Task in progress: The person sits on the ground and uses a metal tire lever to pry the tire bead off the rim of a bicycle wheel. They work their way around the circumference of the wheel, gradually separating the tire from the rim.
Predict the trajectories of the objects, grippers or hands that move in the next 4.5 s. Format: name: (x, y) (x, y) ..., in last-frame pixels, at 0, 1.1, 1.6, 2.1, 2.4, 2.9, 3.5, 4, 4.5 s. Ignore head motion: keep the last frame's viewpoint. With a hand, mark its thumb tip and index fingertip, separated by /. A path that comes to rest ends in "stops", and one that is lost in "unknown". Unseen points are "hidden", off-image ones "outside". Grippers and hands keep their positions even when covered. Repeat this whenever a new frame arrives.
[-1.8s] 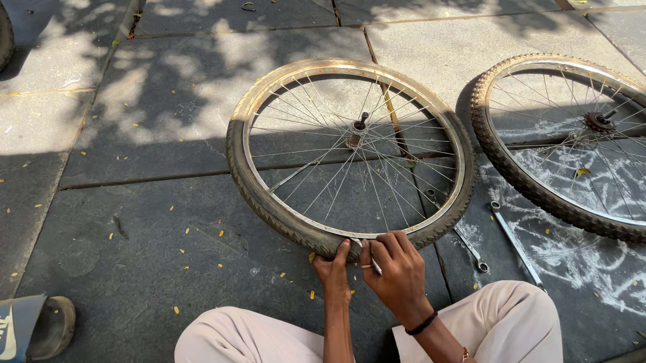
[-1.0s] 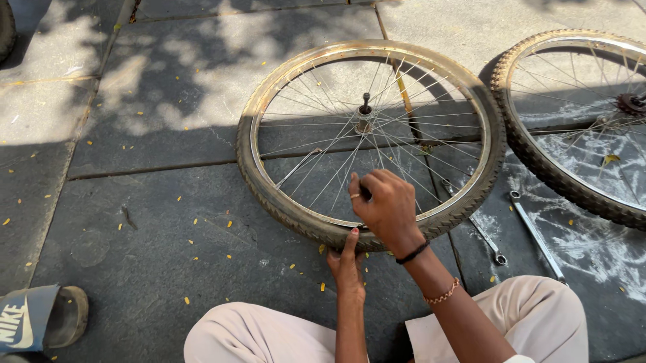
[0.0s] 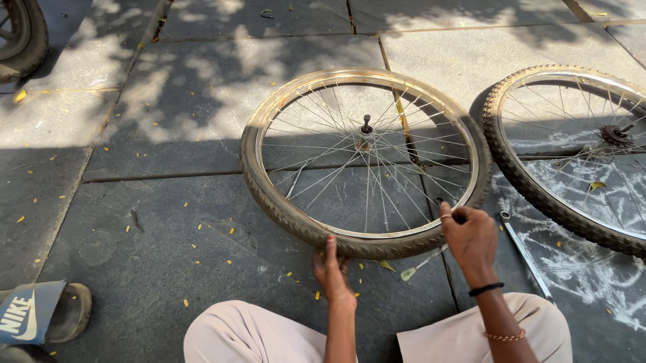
metal tire lever: (434, 256) (365, 264) (373, 211) (381, 222) (377, 270) (392, 233) (391, 289) (384, 285) (388, 214)
left hand: (329, 241)/(321, 236) (372, 251)/(368, 255) (372, 252)/(369, 248) (368, 248)/(360, 243) (339, 251)/(346, 247) (341, 248)/(335, 244) (350, 245)/(346, 245) (359, 252)/(353, 248) (366, 246)/(358, 245)
right hand: (445, 202)/(449, 225) (361, 265)/(372, 289) (371, 168)/(377, 196) (378, 200)/(402, 218) (383, 282)/(384, 271) (408, 240)/(410, 238) (396, 310)/(401, 297) (383, 301)/(391, 300) (385, 171)/(399, 178)

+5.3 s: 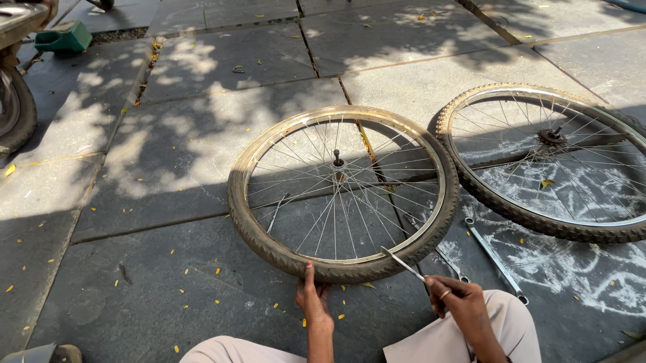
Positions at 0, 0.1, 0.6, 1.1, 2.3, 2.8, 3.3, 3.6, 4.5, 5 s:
bicycle wheel with worn tire: (343, 193) (347, 193) (342, 191) (336, 190) (335, 189) (339, 186) (340, 185) (337, 189) (332, 185) (342, 187)
metal tire lever: (414, 272) (405, 277) (373, 306) (365, 283) (362, 249) (348, 232) (343, 244) (361, 291) (351, 230) (375, 219)
left hand: (311, 264)/(307, 265) (324, 267)/(317, 268) (340, 271)/(328, 269) (340, 264)/(316, 260) (336, 263)/(310, 262) (335, 264)/(314, 270) (332, 265)/(313, 265) (333, 265)/(315, 264) (335, 262)/(306, 264) (319, 263)/(298, 264)
right hand: (433, 282)/(425, 279) (416, 294)/(412, 285) (380, 335)/(377, 315) (367, 304)/(367, 290) (367, 248)/(371, 243) (343, 201)/(347, 211) (346, 242)/(345, 238) (375, 320)/(369, 310) (352, 203)/(354, 201) (399, 199)/(402, 195)

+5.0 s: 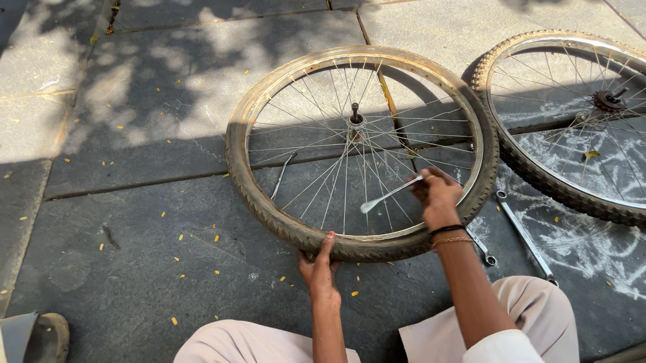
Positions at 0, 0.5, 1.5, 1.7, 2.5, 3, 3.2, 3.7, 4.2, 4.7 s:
metal tire lever: (395, 191) (407, 272) (388, 284) (386, 287) (384, 210) (380, 207) (388, 199) (407, 254) (398, 283) (391, 210)
left hand: (332, 239)/(305, 235) (352, 243)/(343, 244) (353, 245)/(341, 240) (352, 246)/(340, 240) (358, 244)/(338, 238) (347, 239)/(329, 238) (333, 236)/(307, 235) (354, 243)/(335, 243) (360, 246)/(346, 243) (363, 243)/(332, 237)
right hand: (426, 171)/(430, 166) (424, 294)/(420, 281) (408, 316)/(394, 305) (409, 320)/(394, 309) (394, 187)/(396, 170) (383, 178)/(393, 166) (406, 173)/(414, 167) (432, 285)/(427, 273) (411, 320)/(405, 310) (398, 194)/(407, 173)

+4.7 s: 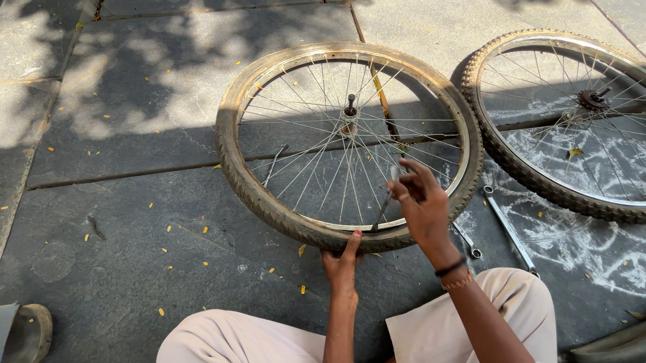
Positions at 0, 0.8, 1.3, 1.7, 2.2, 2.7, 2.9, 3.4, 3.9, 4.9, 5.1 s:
bicycle wheel with worn tire: (349, 145) (356, 151) (364, 147) (358, 150) (348, 150) (350, 147) (347, 144) (355, 147) (361, 146) (351, 151) (353, 148)
metal tire lever: (386, 201) (373, 217) (413, 211) (397, 276) (390, 273) (383, 198) (375, 201) (476, 182) (378, 279) (378, 243) (369, 221)
left hand: (358, 235)/(328, 229) (309, 237)/(280, 239) (335, 239)/(295, 240) (355, 237)/(338, 232) (357, 242)/(333, 232) (360, 239)/(330, 231) (356, 238)/(327, 232) (311, 230)/(284, 232) (336, 233)/(329, 233) stops
right hand: (393, 186)/(401, 164) (402, 205)/(399, 203) (445, 213)/(436, 214) (420, 309)/(409, 295) (406, 316)/(396, 302) (388, 171)/(384, 175) (380, 168)/(377, 176) (510, 167)/(500, 170) (393, 315)/(388, 310) (383, 248)/(384, 238) (370, 216)/(374, 207)

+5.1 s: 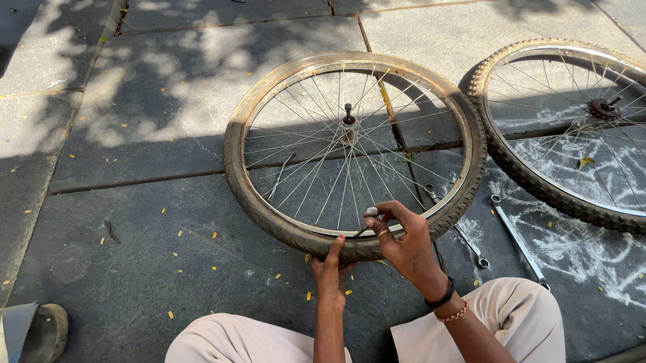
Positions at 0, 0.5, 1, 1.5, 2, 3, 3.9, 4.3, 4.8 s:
metal tire lever: (365, 225) (373, 245) (366, 204) (389, 192) (422, 256) (383, 252) (458, 164) (376, 278) (368, 280)
left hand: (341, 239)/(334, 237) (343, 241)/(334, 235) (344, 237)/(336, 236) (346, 238)/(333, 237) (325, 241)/(312, 240) (352, 244)/(341, 237) (318, 238)/(309, 237) (338, 240)/(330, 239) (343, 242)/(333, 237)
right hand: (366, 221)/(371, 211) (383, 253)/(384, 242) (365, 182)/(371, 168) (398, 175)/(410, 164) (433, 277)/(430, 264) (390, 265)/(388, 253) (477, 152)/(482, 145) (387, 315)/(375, 306) (380, 322)/(367, 312)

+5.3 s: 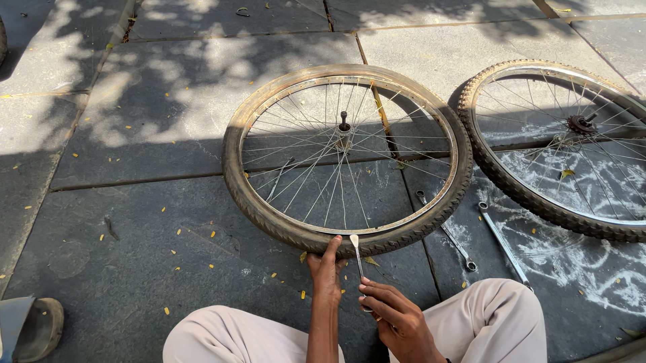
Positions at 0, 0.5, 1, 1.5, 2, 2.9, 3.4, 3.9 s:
metal tire lever: (360, 270) (366, 253) (359, 199) (424, 176) (375, 276) (369, 199) (378, 243) (385, 249)
left hand: (338, 240)/(326, 236) (338, 237)/(325, 235) (342, 235)/(322, 233) (311, 231)/(292, 235) (346, 244)/(340, 243) (350, 234)/(337, 230) (351, 236)/(342, 231) (351, 244)/(346, 239)
right hand: (371, 310)/(360, 300) (368, 266)/(366, 253) (358, 169)/(359, 176) (448, 164)/(442, 163) (385, 306)/(381, 297) (374, 190)/(372, 177) (394, 258)/(389, 246) (398, 261)/(395, 250)

